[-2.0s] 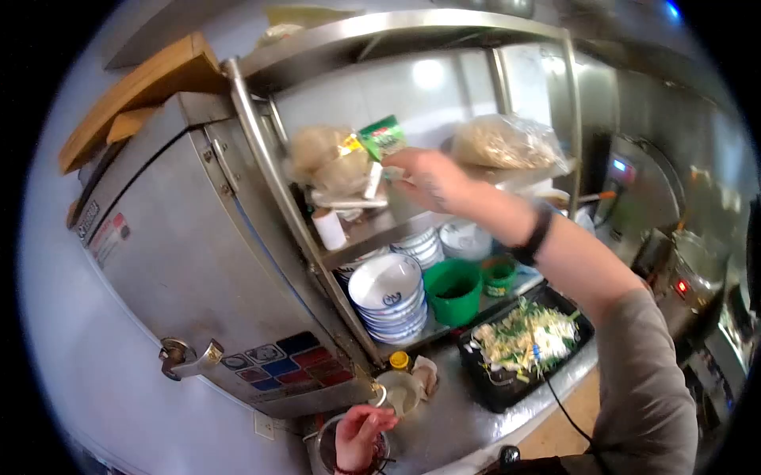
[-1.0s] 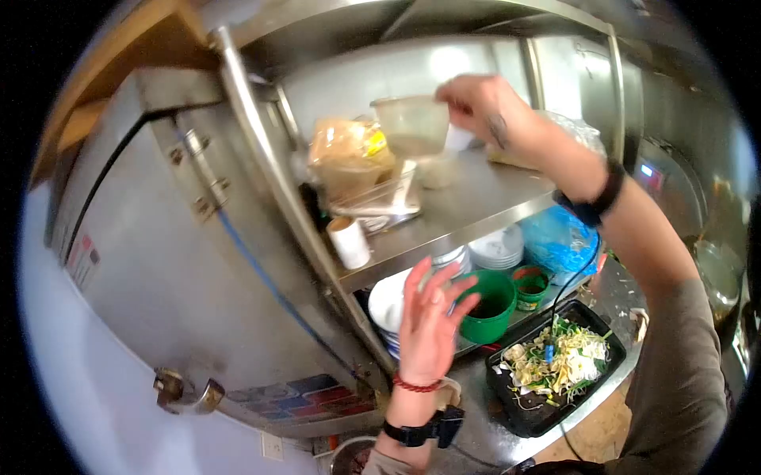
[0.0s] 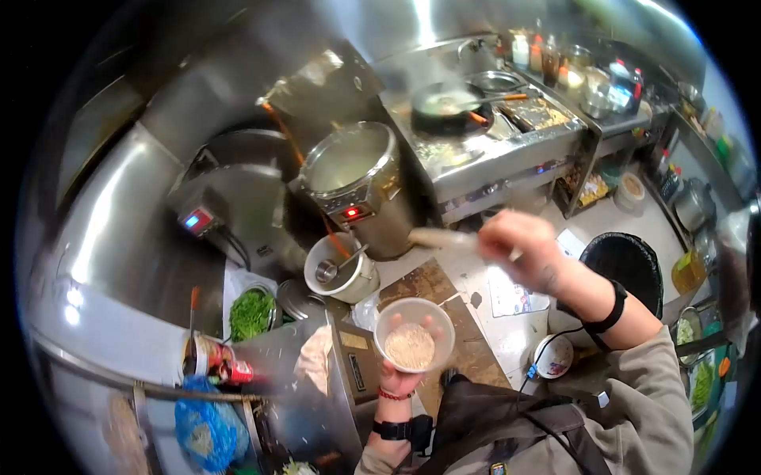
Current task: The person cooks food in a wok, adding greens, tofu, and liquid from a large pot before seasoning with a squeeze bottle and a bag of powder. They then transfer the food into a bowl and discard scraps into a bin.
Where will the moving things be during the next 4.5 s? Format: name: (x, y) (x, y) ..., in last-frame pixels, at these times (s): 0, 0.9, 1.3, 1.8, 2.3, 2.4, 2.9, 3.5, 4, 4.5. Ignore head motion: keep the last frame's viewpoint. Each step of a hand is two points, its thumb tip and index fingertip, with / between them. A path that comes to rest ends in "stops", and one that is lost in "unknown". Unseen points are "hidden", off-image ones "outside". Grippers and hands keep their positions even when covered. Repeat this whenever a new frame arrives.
clear plastic tub of powder: (414, 336) (422, 87) (430, 87) (428, 89) (423, 93) (415, 97) (400, 158) (272, 400) outside hidden
round clear plastic lid: (445, 239) (542, 114) (542, 106) (539, 109) (535, 104) (525, 93) (389, 113) (246, 399) outside hidden
left hand: (388, 361)/(395, 315) (423, 67)/(422, 69) (435, 67)/(429, 71) (433, 69)/(427, 73) (426, 73)/(423, 79) (416, 78)/(423, 83) (387, 131)/(392, 131) (262, 416)/(258, 400) outside outside
right hand: (485, 250)/(489, 243) (554, 116)/(556, 116) (551, 107)/(554, 106) (549, 110)/(552, 110) (545, 104)/(548, 104) (537, 94)/(539, 93) (413, 119)/(406, 114) (276, 370)/(246, 382) outside outside

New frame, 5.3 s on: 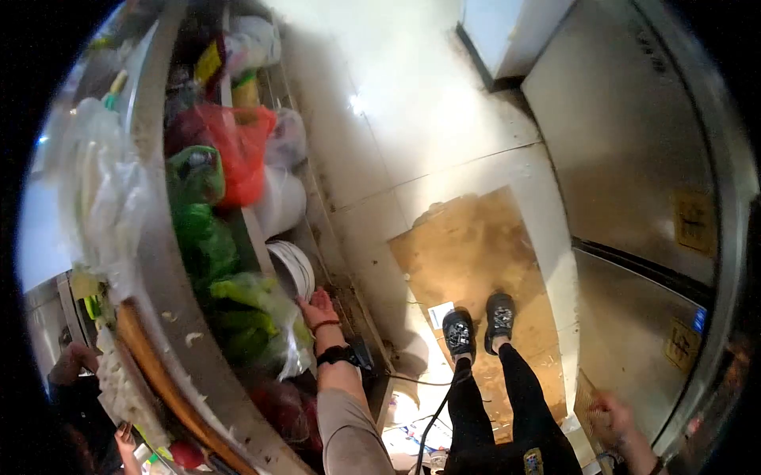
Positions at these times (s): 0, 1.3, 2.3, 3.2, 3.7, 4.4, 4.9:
large white bowl: (289, 271) (426, 312) hidden hidden hidden hidden hidden
small blue wrapper scrap: hidden (440, 269) outside outside outside hidden hidden
left hand: (298, 295)/(306, 292) (409, 346)/(409, 336) outside outside outside/(648, 471) outside outside
right hand: (591, 421)/(595, 397) (575, 393)/(586, 361) outside outside outside outside outside

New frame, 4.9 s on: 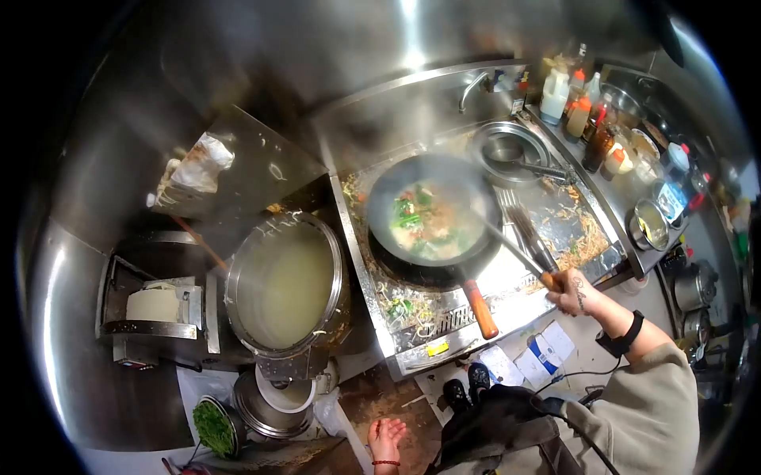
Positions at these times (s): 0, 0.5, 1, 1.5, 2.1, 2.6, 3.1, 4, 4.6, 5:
long metal ladle with wooden handle: (509, 246) (496, 278) (507, 191) (514, 250) (493, 253) (513, 198) (515, 277) (498, 252) (518, 249) (539, 251)
left hand: (382, 419)/(386, 420) (367, 419)/(369, 419) (399, 423)/(402, 416) (442, 418)/(441, 419) (420, 410)/(421, 410) (416, 434)/(415, 433) (424, 430)/(424, 430) (430, 441)/(427, 440) (430, 432)/(430, 434) (430, 432)/(429, 433)
right hand: (552, 290)/(554, 289) (544, 319)/(543, 319) (560, 228)/(554, 223) (556, 276)/(548, 277) (556, 291)/(553, 282) (565, 239)/(559, 232) (561, 299)/(556, 300) (533, 286)/(530, 281) (574, 291)/(569, 279) (620, 287)/(612, 270)

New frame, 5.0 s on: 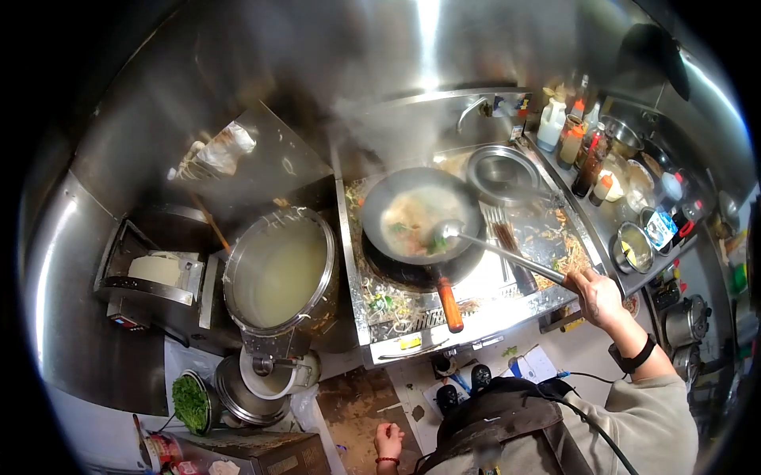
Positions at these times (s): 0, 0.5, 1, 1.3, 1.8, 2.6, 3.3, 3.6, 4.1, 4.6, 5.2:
long metal ladle with wooden handle: (509, 255) (480, 235) (494, 223) (502, 220) (512, 217) (496, 223) (490, 207) (492, 214) (362, 357) outside outside
black wok with orange handle: (419, 217) (419, 217) (419, 217) (419, 217) (419, 217) (419, 217) (421, 219) (416, 233) (312, 387) outside outside
left hand: (394, 424)/(393, 426) (392, 424)/(390, 425) (400, 423)/(401, 427) (402, 405)/(403, 414) (425, 409)/(418, 406) (426, 344)/(432, 336) (461, 295)/(458, 292) (468, 330)/(465, 325) outside outside outside
right hand: (583, 290)/(575, 273) (528, 290)/(531, 279) (533, 297)/(535, 285) (549, 300)/(547, 283) (557, 301)/(554, 285) (533, 297)/(532, 288) (541, 263)/(536, 255) (561, 269)/(555, 260) (484, 382)/(471, 368) outside outside

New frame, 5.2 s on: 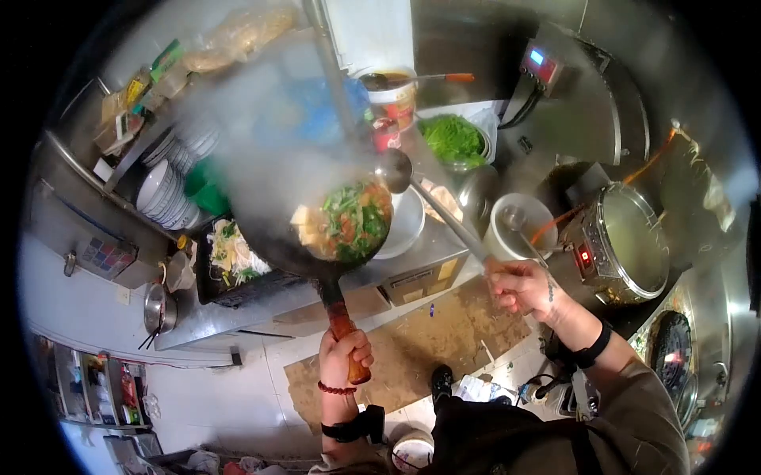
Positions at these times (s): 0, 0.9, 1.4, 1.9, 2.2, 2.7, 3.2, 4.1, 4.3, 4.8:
long metal ladle with wooden handle: (449, 218) (434, 223) (435, 227) (460, 236) (570, 291) (666, 401) (679, 403) hidden hidden (671, 393)
black wok with orange handle: (313, 204) (306, 196) (308, 175) (350, 159) (531, 213) (682, 358) (686, 368) (677, 354) stops
small squeeze bottle with orange cap: (670, 474) (670, 474) (670, 474) (670, 474) (670, 474) (670, 474) outside (541, 227) (454, 186) (566, 228)
left hand: (357, 334)/(352, 331) (351, 316)/(345, 315) (349, 316)/(340, 310) (368, 323)/(357, 308) (504, 365)/(504, 348) (662, 424)/(662, 419) (673, 419)/(672, 415) (448, 395)/(440, 381) (377, 424)/(366, 415) (465, 385)/(457, 368)
right hand: (495, 278)/(493, 278) (471, 273)/(473, 276) (478, 286)/(480, 291) (525, 300)/(524, 272) (607, 361)/(594, 364) (664, 450)/(664, 456) outside (565, 229)/(558, 212) (461, 181)/(457, 172) (566, 265)/(557, 237)

